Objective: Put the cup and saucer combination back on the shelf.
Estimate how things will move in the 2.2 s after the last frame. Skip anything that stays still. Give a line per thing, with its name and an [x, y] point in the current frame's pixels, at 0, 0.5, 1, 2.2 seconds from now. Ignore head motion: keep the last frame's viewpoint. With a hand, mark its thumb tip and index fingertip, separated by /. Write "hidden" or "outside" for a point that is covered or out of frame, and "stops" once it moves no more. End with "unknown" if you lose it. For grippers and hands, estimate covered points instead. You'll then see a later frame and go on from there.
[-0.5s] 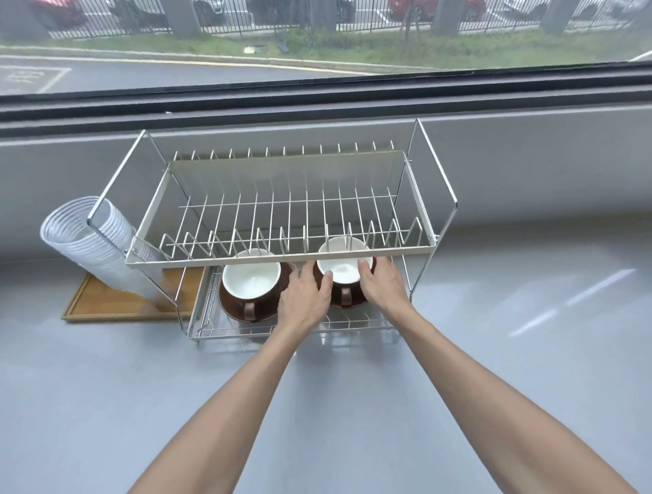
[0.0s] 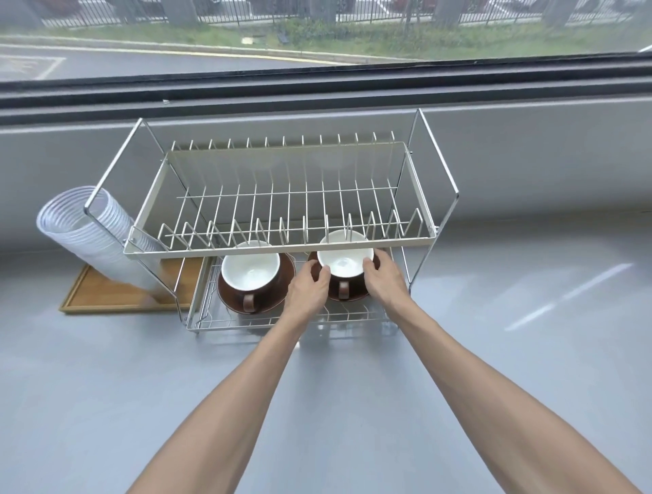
left hand: [326, 265]/[315, 259] [324, 284]/[318, 281] [254, 305]/[246, 309] [227, 278]/[223, 271]
right hand: [370, 259]/[370, 251] [367, 262]/[374, 250] [306, 288]/[308, 276] [279, 264]/[283, 254]

